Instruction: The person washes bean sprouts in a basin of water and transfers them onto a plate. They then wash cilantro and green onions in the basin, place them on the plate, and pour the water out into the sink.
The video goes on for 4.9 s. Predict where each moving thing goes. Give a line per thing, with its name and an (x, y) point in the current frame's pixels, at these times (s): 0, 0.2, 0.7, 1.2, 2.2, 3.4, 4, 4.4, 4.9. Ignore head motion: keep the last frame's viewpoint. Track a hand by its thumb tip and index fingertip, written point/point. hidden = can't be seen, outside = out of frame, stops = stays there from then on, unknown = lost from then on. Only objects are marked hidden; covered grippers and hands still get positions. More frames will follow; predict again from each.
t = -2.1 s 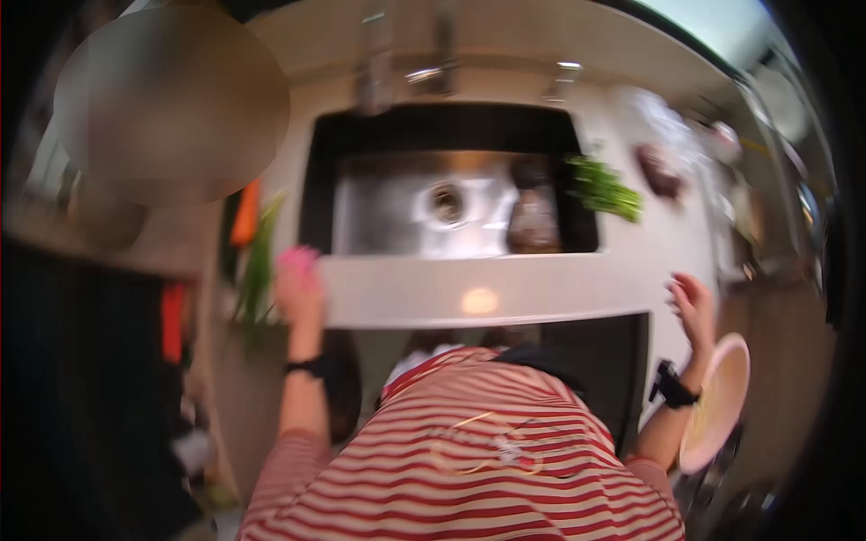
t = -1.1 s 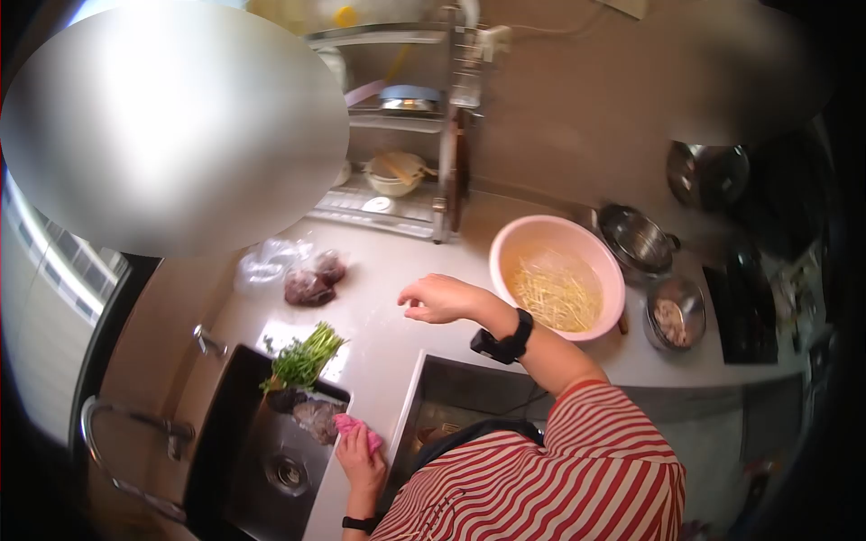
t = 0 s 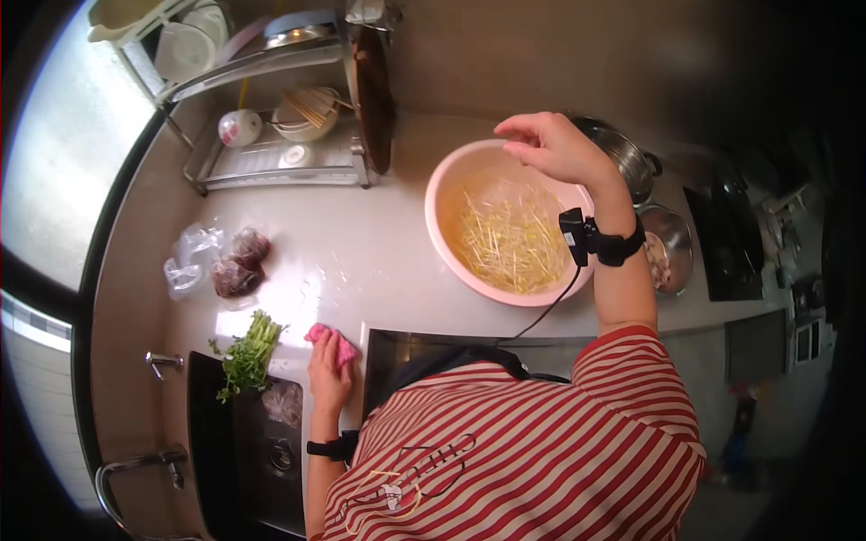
pink cleaning cloth: (332, 344) (332, 343) (331, 341) (331, 344) (337, 363) stops
white plate with flower pattern: hidden hidden hidden hidden outside outside outside outside (200, 58)
left hand: (345, 359)/(336, 331) (347, 359)/(337, 329) (346, 361)/(336, 329) (346, 361)/(334, 332) (332, 322)/(321, 283) outside outside outside (97, 115)/(111, 101)
right hand: (509, 144)/(503, 130) (532, 211)/(530, 179) (529, 210)/(514, 198) (526, 240)/(502, 182) (524, 242)/(498, 211) (544, 251)/(541, 227) (561, 264)/(559, 244) (563, 241)/(559, 222) (518, 242)/(499, 192)

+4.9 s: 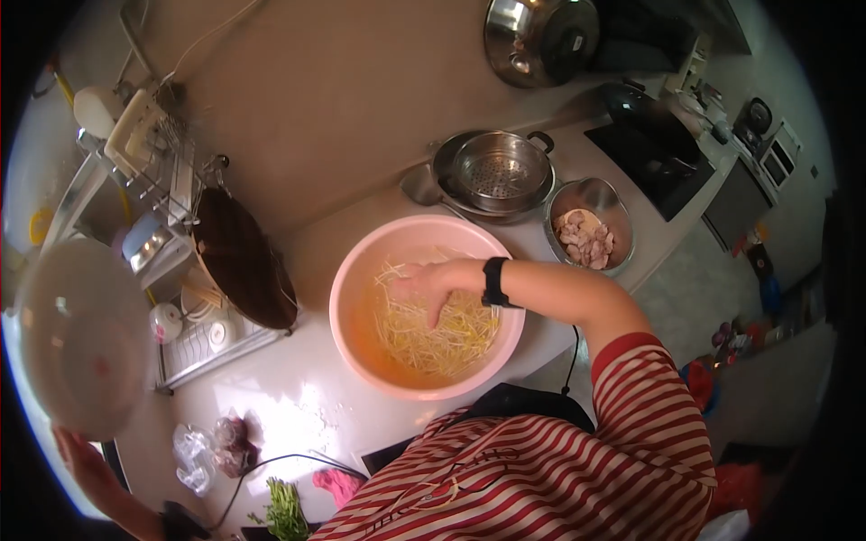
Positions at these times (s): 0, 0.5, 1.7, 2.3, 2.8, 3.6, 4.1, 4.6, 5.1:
white plate with flower pattern: (84, 338) (284, 420) (315, 399) stops
bean sprouts: (433, 322) (429, 331) (417, 334) (410, 336) (394, 319) (309, 348) (315, 424) (312, 413) (314, 407)
left hand: (57, 425)/(57, 409) (262, 450)/(259, 442) (352, 430)/(352, 427) outside/(258, 536) outside (335, 461)/(324, 453) (307, 465)/(296, 460) (355, 411)/(343, 395) (339, 422)/(330, 404)
right hand: (435, 323)/(396, 281) (439, 348)/(405, 334) (426, 335)/(383, 319) (402, 332)/(377, 327) (401, 304)/(372, 298) (301, 336)/(277, 335) (302, 426)/(289, 412) (357, 332)/(337, 314) (438, 341)/(420, 311)

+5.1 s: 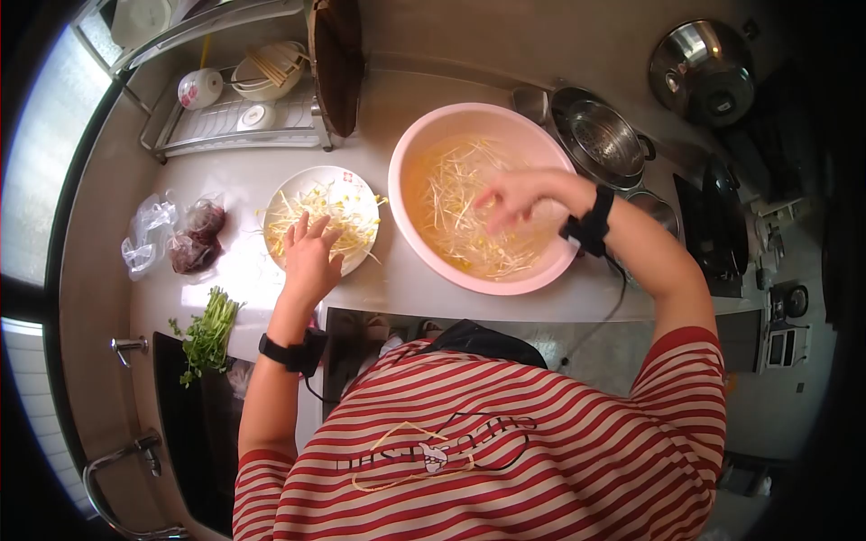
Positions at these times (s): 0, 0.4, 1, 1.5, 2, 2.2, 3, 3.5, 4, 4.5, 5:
bean sprouts: (322, 225) (322, 227) (322, 227) (322, 227) (310, 208) (314, 233) (322, 233) (320, 228) (300, 216) stops
left hand: (338, 255)/(341, 230) (336, 267)/(334, 245) (326, 272)/(322, 253) (325, 259)/(320, 242) (283, 255)/(276, 239) (278, 253)/(265, 232) (393, 269)/(389, 263) (349, 263)/(347, 259) (416, 215)/(414, 191) (441, 200)/(436, 181) (479, 260)/(475, 227)
right hand: (496, 228)/(486, 194) (450, 216)/(430, 176) (506, 264)/(489, 249) (512, 189)/(491, 171) (320, 190)/(310, 174) (316, 231)/(309, 208) (543, 230)/(526, 214) (556, 235)/(551, 218) (557, 236)/(551, 214) (463, 176)/(459, 163) (508, 231)/(507, 235)

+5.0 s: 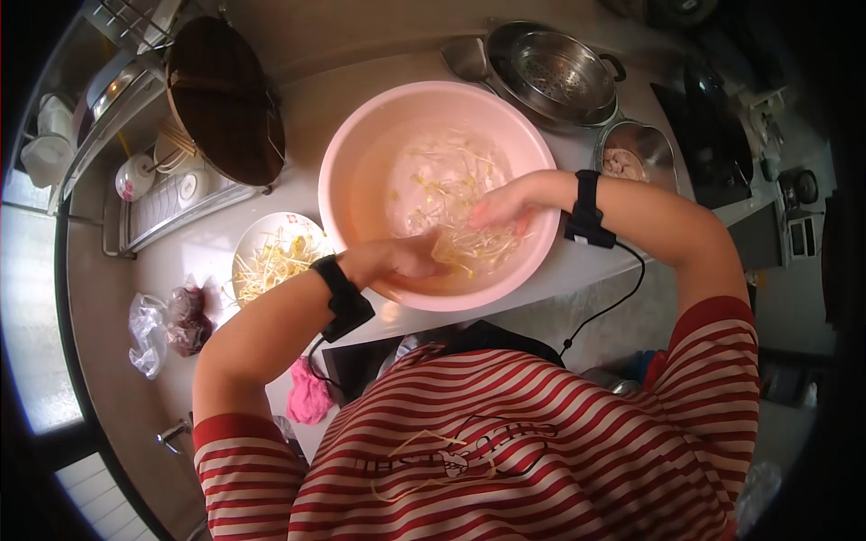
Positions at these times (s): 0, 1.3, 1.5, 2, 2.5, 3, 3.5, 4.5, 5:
bean sprouts: (276, 264) (287, 284) (278, 290) stops
left hand: (447, 269)/(437, 227) (281, 304)/(277, 262) (269, 307)/(263, 261) (273, 302)/(266, 266) (374, 239)/(378, 218) (411, 236)/(419, 223) (325, 192)/(338, 185) (254, 313)/(242, 278) (238, 305)/(232, 317)
right hand: (471, 226)/(476, 223) (500, 226)/(500, 204) (492, 206)/(487, 163) (410, 206)/(392, 168) (489, 273)/(480, 248) (466, 223)/(469, 223) (349, 206)/(336, 186) (442, 159)/(439, 149) (430, 204)/(425, 202)

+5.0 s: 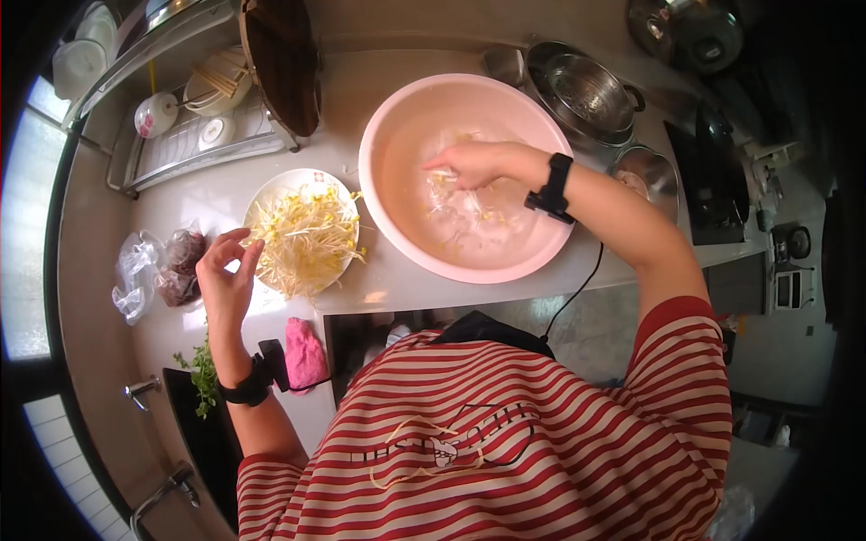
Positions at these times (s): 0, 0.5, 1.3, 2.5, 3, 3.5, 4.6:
left hand: (258, 242)/(248, 255) (232, 243)/(230, 247) (265, 228)/(262, 224) (243, 252)/(243, 257) (252, 239)/(251, 243) (242, 257)/(242, 262) (257, 253)/(257, 258)
right hand: (463, 184)/(457, 182) (357, 164)/(384, 151) (521, 189)/(508, 163) (448, 199)/(445, 196) (327, 198)/(323, 198) (450, 135)/(441, 118) (448, 153)/(439, 152)

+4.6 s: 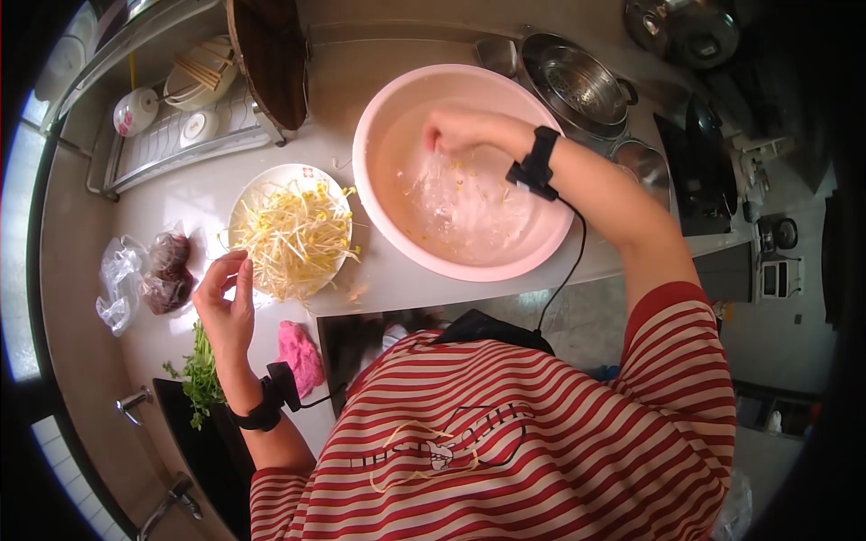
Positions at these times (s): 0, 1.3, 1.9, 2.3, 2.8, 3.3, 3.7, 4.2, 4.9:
left hand: (248, 258)/(248, 263) (238, 253)/(236, 252) (204, 294)/(202, 296) (196, 302)/(194, 304) unknown
right hand: (444, 146)/(434, 145) (341, 191)/(333, 192) (325, 146)/(326, 158) (325, 161)/(332, 164) (329, 160)/(334, 167) (331, 153)/(337, 155) (354, 162)/(354, 164) (349, 146)/(352, 142) (352, 136)/(354, 132)

